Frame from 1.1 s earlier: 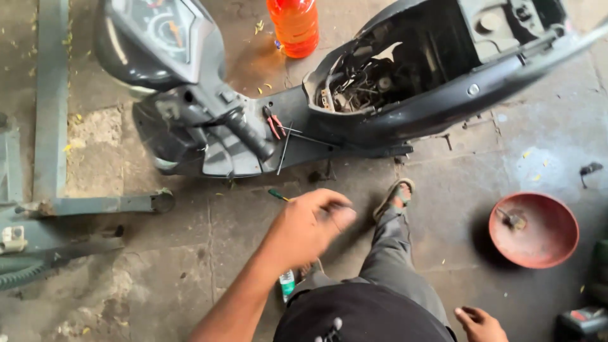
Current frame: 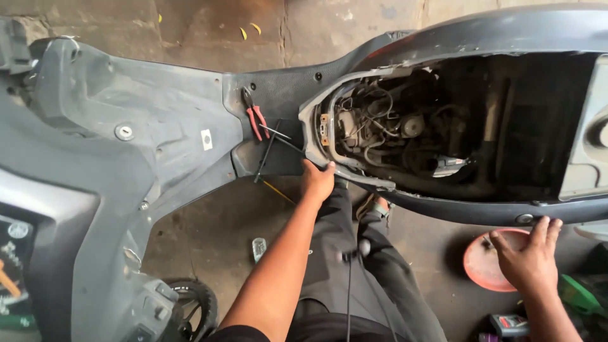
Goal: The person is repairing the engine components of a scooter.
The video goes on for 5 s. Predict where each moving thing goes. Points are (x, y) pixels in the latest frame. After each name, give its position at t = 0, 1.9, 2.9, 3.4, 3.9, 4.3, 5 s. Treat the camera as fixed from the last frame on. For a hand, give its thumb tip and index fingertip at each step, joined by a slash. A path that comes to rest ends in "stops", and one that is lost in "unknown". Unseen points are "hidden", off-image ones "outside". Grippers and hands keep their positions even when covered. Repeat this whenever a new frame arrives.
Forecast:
yellow screwdriver with green handle: (276, 191) (276, 191) (304, 201) (287, 171) (305, 165) (315, 164) (312, 163)
long T-handle socket wrench: (289, 144) (289, 144) (289, 144) (299, 169) (270, 203) stops
left hand: (332, 162)/(302, 160) (332, 220)/(327, 207) (292, 209)/(293, 206) (287, 185)/(289, 185) (301, 190)/(298, 178) (307, 189)/(309, 179) (304, 188)/(304, 178)

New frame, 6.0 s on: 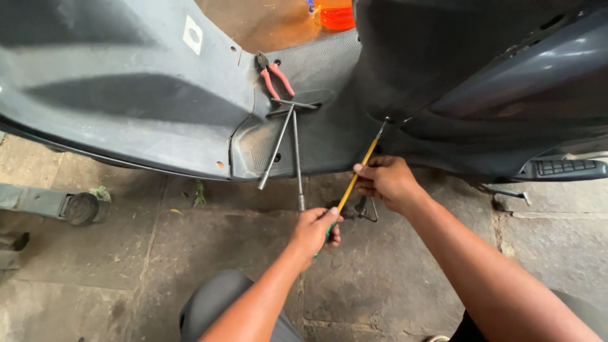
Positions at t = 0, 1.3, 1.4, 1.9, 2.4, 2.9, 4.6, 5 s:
yellow screwdriver with green handle: (349, 190) (361, 232) (374, 239) (396, 252) (380, 257) (376, 249) hidden (307, 191)
black curved plastic cover panel: (427, 52) (427, 52) (427, 52) (427, 52) (382, 77) (362, 46) (154, 295) (154, 295)
small metal screw: (387, 119) hidden hidden (238, 152) hidden hidden hidden hidden
left hand: (336, 210)/(340, 221) (375, 131)/(363, 135) (376, 130)/(365, 130) (242, 150)/(235, 146) (411, 46)/outside (298, 82)/(271, 42) (281, 247)/(274, 227) (318, 232)/(286, 183)
right hand: (358, 165)/(357, 168) (365, 196)/(366, 190) (364, 208)/(369, 200) (370, 235)/(384, 238) (358, 234)/(369, 238) (350, 226)/(361, 231) (304, 225)/(305, 224) (335, 153)/(331, 192)

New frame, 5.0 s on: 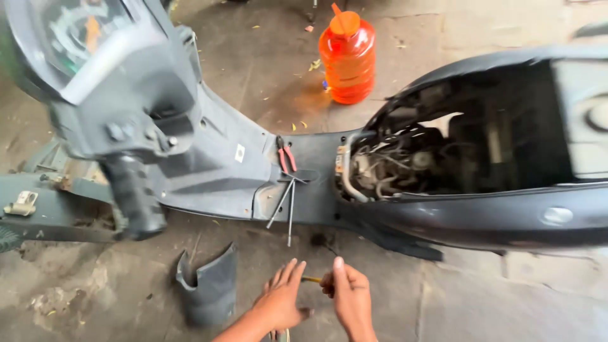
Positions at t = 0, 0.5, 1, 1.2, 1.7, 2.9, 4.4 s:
yellow screwdriver with green handle: (313, 279) (338, 261) (325, 246) (370, 236) (338, 254) (331, 207) (331, 207)
left hand: (312, 307)/(303, 266) (338, 295)/(322, 309) (338, 272)/(334, 287) (399, 268)/(403, 288) (359, 289)/(356, 302) (389, 176)/(373, 183) (389, 174)/(377, 189)
right hand: (339, 261)/(329, 283) outside outside (473, 271)/(461, 291) (425, 265)/(422, 269) (432, 205)/(442, 192) (419, 190)/(424, 189)

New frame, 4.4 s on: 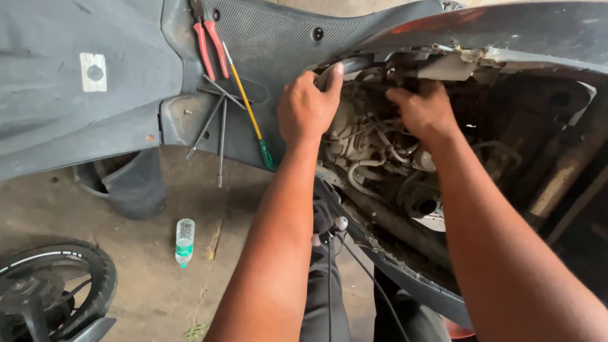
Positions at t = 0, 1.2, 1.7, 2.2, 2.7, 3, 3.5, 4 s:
wiring harness with rubber boot and white connectors: (445, 68) (442, 72) (440, 62) (472, 52) (440, 62) (444, 58) (459, 49) (439, 65)
left hand: (341, 65)/(321, 84) (454, 79)/(436, 40) (452, 81)/(443, 44) (492, 52)/(453, 44) (455, 53)/(418, 62) (439, 83)/(422, 66) (425, 74)/(424, 53) (430, 82)/(425, 66)
right hand: (388, 90)/(398, 81) (413, 132)/(416, 102) (455, 75)/(451, 67) (447, 105)/(453, 96) (435, 144)/(444, 135) (429, 146)/(449, 119) (472, 58)/(470, 73) (479, 68)/(482, 73)

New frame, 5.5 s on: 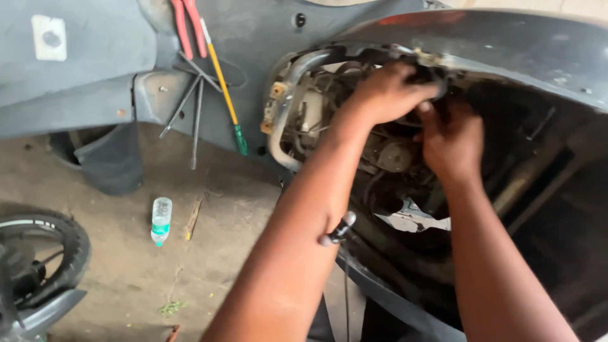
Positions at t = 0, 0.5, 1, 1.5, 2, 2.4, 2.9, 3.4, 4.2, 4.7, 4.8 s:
wiring harness with rubber boot and white connectors: (432, 84) (427, 81) (429, 69) (415, 71) (422, 75) (425, 70) (436, 73) (437, 71) (445, 80) (447, 75) (446, 73)
left hand: (436, 90)/(409, 71) (441, 110)/(416, 80) (411, 94)/(414, 85) (428, 101)/(417, 99) (422, 94)/(416, 85) (421, 105)/(419, 93) (432, 81)/(423, 90) (436, 86)/(425, 93) (438, 91)/(436, 103) (444, 86)/(438, 99) (440, 82)/(437, 96)
right hand: (422, 105)/(424, 104) (439, 96)/(437, 85) (423, 93)/(425, 82) (434, 78)/(444, 60) (428, 91)/(424, 87) (430, 94)/(421, 102) (440, 100)/(428, 109) (439, 99)/(434, 108) (450, 107)/(451, 112) (457, 99)/(450, 104) (457, 98)/(451, 102)

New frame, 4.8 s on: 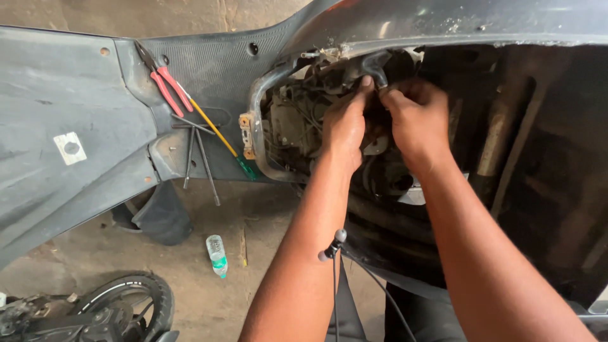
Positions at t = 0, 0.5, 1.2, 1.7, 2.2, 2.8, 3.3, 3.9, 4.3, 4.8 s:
wiring harness with rubber boot and white connectors: (371, 68) (371, 69) (371, 71) (367, 71) (364, 73) (359, 70) (361, 70) (363, 70) (368, 78) (364, 86)
left hand: (367, 78)/(376, 88) (367, 77)/(379, 91) (367, 95)/(366, 98) (366, 97)/(369, 104) (359, 73)/(359, 94) (355, 86)/(363, 92) (370, 96)/(370, 93) (372, 102)/(371, 105) (372, 99)/(366, 99) (376, 112)/(372, 121)
right hand: (386, 89)/(384, 93) (379, 91)/(378, 100) (366, 79)/(377, 74) (366, 72)/(381, 54) (372, 91)/(382, 53) (376, 77)/(381, 61) (384, 65)/(382, 61) (386, 69)/(383, 67) (385, 80)/(384, 68) (385, 80)/(385, 72)

